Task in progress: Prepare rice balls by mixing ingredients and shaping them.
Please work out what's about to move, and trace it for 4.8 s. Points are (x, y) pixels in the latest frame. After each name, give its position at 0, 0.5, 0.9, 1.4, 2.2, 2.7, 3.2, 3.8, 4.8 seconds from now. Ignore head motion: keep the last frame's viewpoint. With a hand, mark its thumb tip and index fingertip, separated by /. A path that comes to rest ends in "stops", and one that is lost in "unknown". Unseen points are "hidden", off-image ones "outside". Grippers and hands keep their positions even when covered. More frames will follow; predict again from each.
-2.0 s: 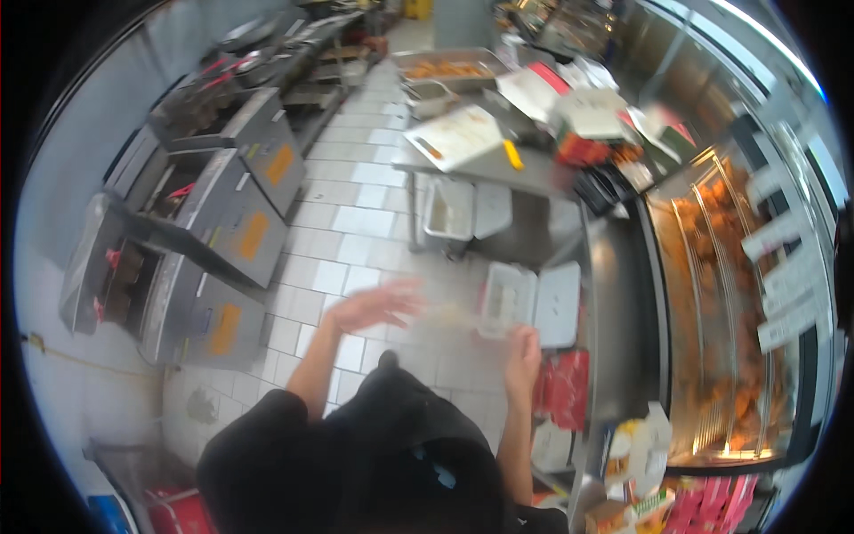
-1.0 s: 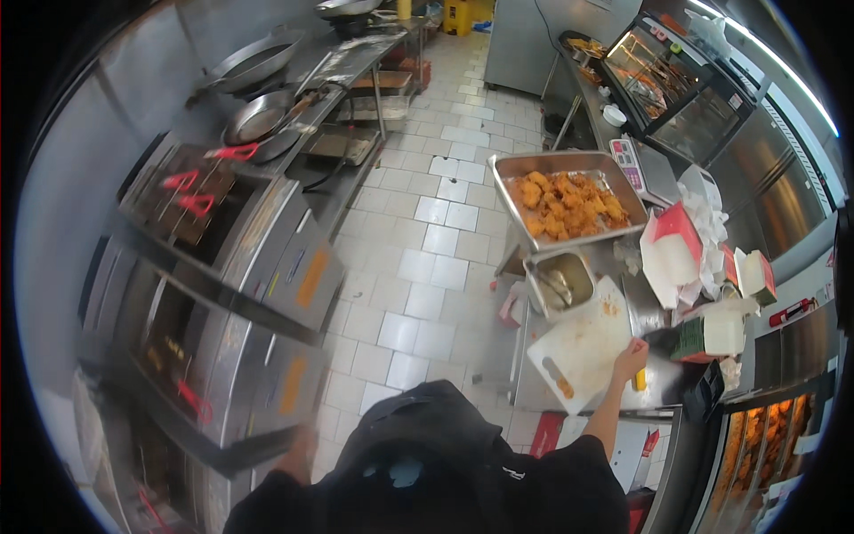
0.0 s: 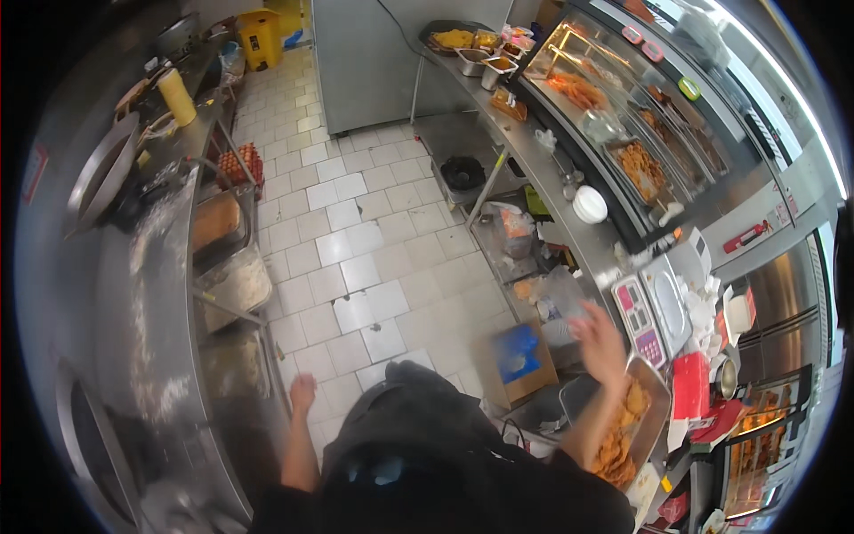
steel fridge door: hidden hidden hidden hidden outside outside outside outside (258, 15)
left hand: (309, 375)/(310, 379) (288, 328)/(288, 338) (263, 149)/(264, 151) (240, 118)/(241, 119) (257, 84)/(256, 88) (280, 54)/(279, 55) (326, 17)/(327, 18) (405, 16)/(410, 17) outside
right hand: (577, 320)/(579, 300) (378, 210)/(382, 207) (427, 239)/(433, 243) (285, 71)/(286, 75) (303, 48)/(303, 51) (342, 47)/(344, 50) (386, 18)/(388, 17) outside (284, 2)/(280, 5)

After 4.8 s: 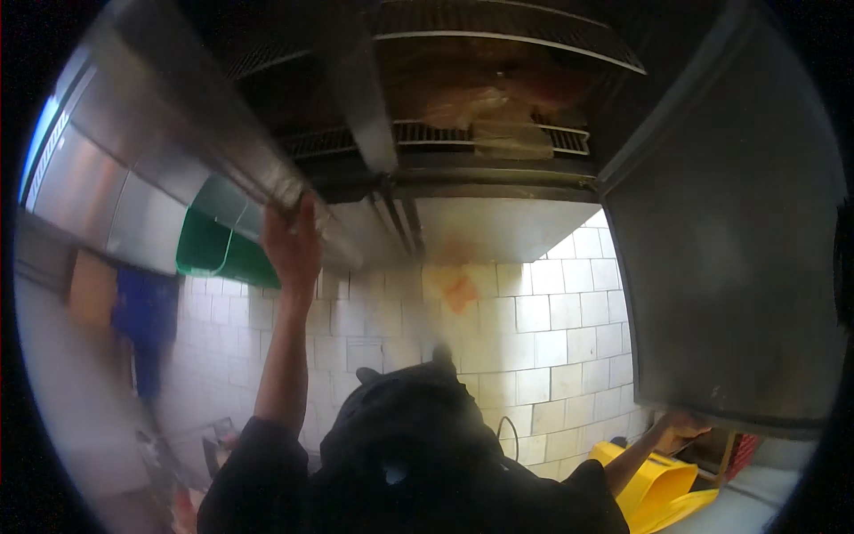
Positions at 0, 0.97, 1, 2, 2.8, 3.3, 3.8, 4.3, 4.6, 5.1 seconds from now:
clear plastic glove: hidden hidden hidden hidden hidden (204, 90) (209, 52) (256, 8) outside outside
steel fridge door: (734, 240) (621, 271) (587, 253) hidden hidden hidden hidden hidden hidden hidden
steel fridge door: (194, 107) (253, 122) (253, 122) hidden hidden hidden hidden hidden hidden hidden
left hand: (311, 194)/(293, 182) (243, 368)/(247, 369) (238, 355)/(243, 355) (177, 347)/(183, 353) (160, 240)/(160, 243) (190, 110)/(193, 110) (213, 48)/(215, 49) (258, 4)/(258, 5) outside outside
right hand: (706, 405)/(710, 403) (509, 338)/(518, 333) (497, 338)/(509, 333) (196, 273)/(203, 274) (192, 133)/(194, 135) (198, 93)/(198, 97) (212, 45)/(215, 44) (260, 4)/(262, 6) outside outside

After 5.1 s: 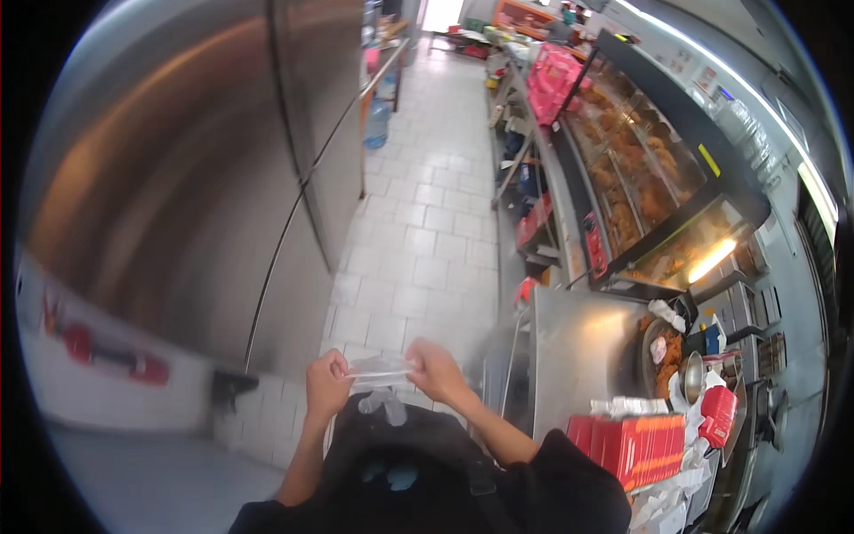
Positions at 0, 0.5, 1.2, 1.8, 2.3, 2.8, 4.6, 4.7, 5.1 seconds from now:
clear plastic glove: (379, 384) (468, 180) (465, 86) (445, 39) hidden hidden hidden hidden hidden
left hand: (363, 371)/(352, 373) (462, 166)/(466, 157) (466, 82)/(464, 82) (446, 40)/(441, 41) (445, 29)/(448, 35) (420, 28)/(425, 35) (387, 22)/(386, 23) (385, 19)/(383, 21) (385, 27)/(381, 28)
right hand: (412, 368)/(413, 351) (494, 186)/(495, 177) (464, 86)/(465, 87) (451, 39)/(454, 37) (446, 28)/(448, 29) (431, 20)/(433, 20) unknown

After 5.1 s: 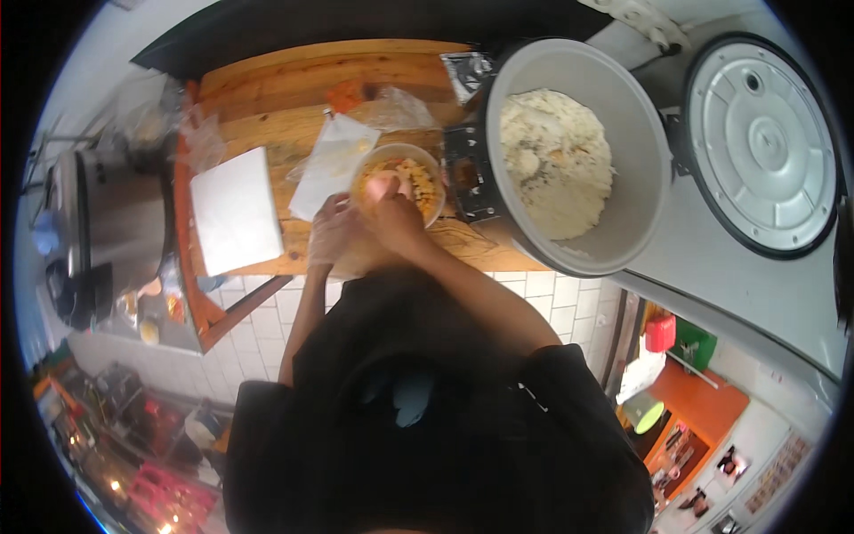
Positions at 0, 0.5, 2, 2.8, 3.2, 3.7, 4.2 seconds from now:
pink rice paddle: (384, 191) (605, 157) (521, 178) (587, 199) (447, 227) (415, 228) (583, 171)
clear plastic bowl: (399, 187) hidden (400, 180) (400, 180) (387, 190) (389, 190) (379, 191)
left hand: (356, 214)/(357, 197) (470, 138)/(457, 103) (495, 128)/(497, 77) (388, 115)/(385, 91) (351, 198)/(347, 181) (347, 216)/(341, 204) (499, 136)/(477, 86)
right hand: (373, 224)/(388, 185) (634, 170)/(636, 165) (515, 157)/(532, 187) (590, 201)/(596, 230) (464, 221)/(438, 241) (442, 247)/(451, 234) (595, 167)/(600, 169)

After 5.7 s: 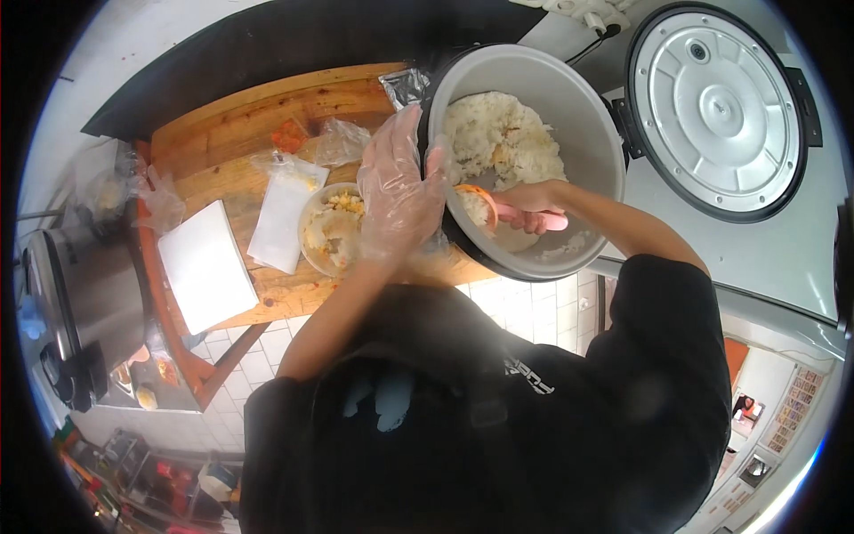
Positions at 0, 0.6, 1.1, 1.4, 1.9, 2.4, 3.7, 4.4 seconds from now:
pink rice paddle: (494, 211) (564, 202) (381, 255) (361, 222) (352, 243) (362, 248) stops
clear plastic bowl: (338, 230) (338, 230) (338, 230) (342, 232) (357, 222) stops
red and yellow seasoning packet: (166, 371) (166, 371) (166, 371) (166, 371) (166, 371) (166, 371) (154, 390) (214, 360)
small bag of orange seasoning: (290, 135) (290, 135) (290, 135) (290, 135) (290, 135) (290, 135) (290, 135) (303, 160)
left hand: (436, 150)/(416, 105) (257, 231)/(259, 219) (279, 238)/(294, 230) (303, 242)/(298, 226) (317, 242)/(316, 232) (300, 356)/(295, 348) (160, 391)/(157, 386) (219, 363)/(226, 358)
right hand: (485, 194)/(512, 214) (556, 197)/(558, 220) (390, 255)/(390, 278) (383, 241)/(387, 213) (358, 243)/(364, 225) (290, 257)/(285, 237) (297, 185)/(297, 182) (319, 151)/(315, 139)

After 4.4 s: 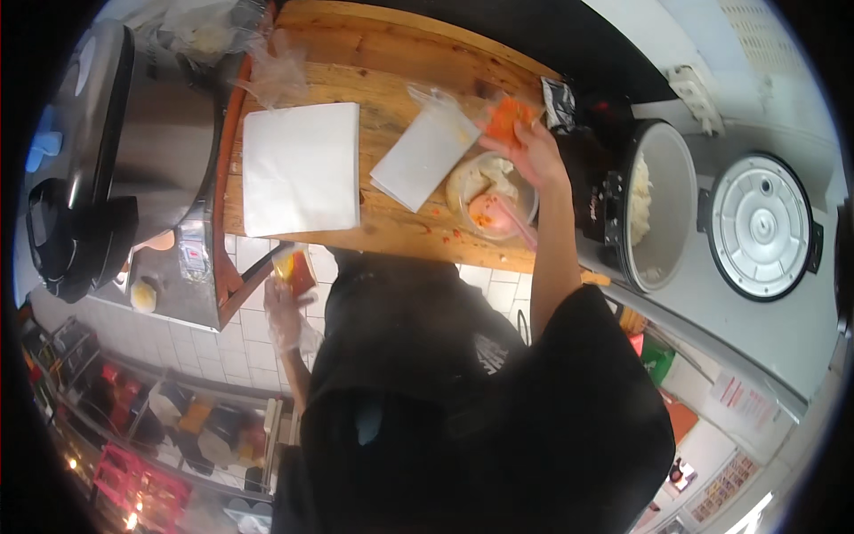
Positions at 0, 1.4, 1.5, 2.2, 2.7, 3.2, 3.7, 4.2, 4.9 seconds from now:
red and yellow seasoning packet: (294, 271) (275, 241) (275, 241) (358, 443) (510, 432) (533, 406) (495, 420) (447, 433) (418, 496)
small bag of orange seasoning: (508, 121) (520, 167) (522, 163) (346, 116) stops
scissors: hidden hidden hidden hidden hidden outside outside (360, 531) (462, 468)
left hand: (282, 276)/(286, 273) (278, 236)/(285, 220) (278, 232)/(288, 213) (353, 429)/(345, 418) (512, 431)/(506, 427) (534, 403)/(531, 398) (475, 420)/(474, 412) (452, 429)/(446, 422) (422, 480)/(422, 477)
right hand: (518, 121)/(512, 108) (510, 165)/(521, 165) (511, 160)/(524, 161) (260, 249)/(241, 214) (434, 470)/(417, 477) (380, 461)/(376, 461) (311, 533)/(306, 533) (309, 520)/(309, 521) (441, 478)/(441, 479)

